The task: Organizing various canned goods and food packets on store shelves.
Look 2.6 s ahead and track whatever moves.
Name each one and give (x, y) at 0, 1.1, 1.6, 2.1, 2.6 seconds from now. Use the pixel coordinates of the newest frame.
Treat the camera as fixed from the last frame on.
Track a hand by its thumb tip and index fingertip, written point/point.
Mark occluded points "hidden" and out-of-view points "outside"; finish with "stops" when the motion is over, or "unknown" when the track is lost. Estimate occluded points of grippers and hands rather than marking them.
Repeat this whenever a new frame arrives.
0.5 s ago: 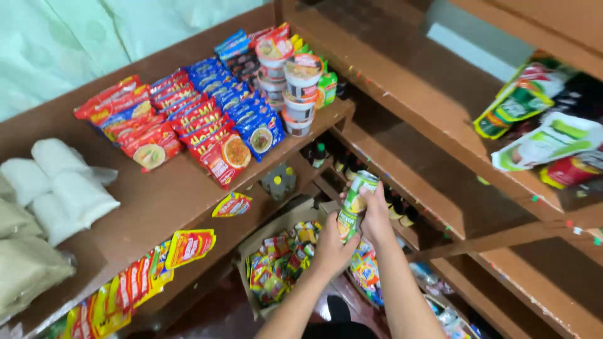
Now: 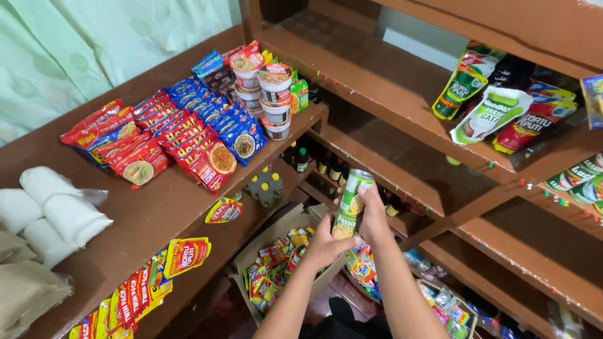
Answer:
stack of two green tuna cans: (351, 204) (410, 231) outside outside outside
left hand: (357, 237)/(346, 216) (399, 266)/(398, 239) outside outside outside
right hand: (359, 186)/(352, 176) (417, 223)/(422, 209) outside outside outside

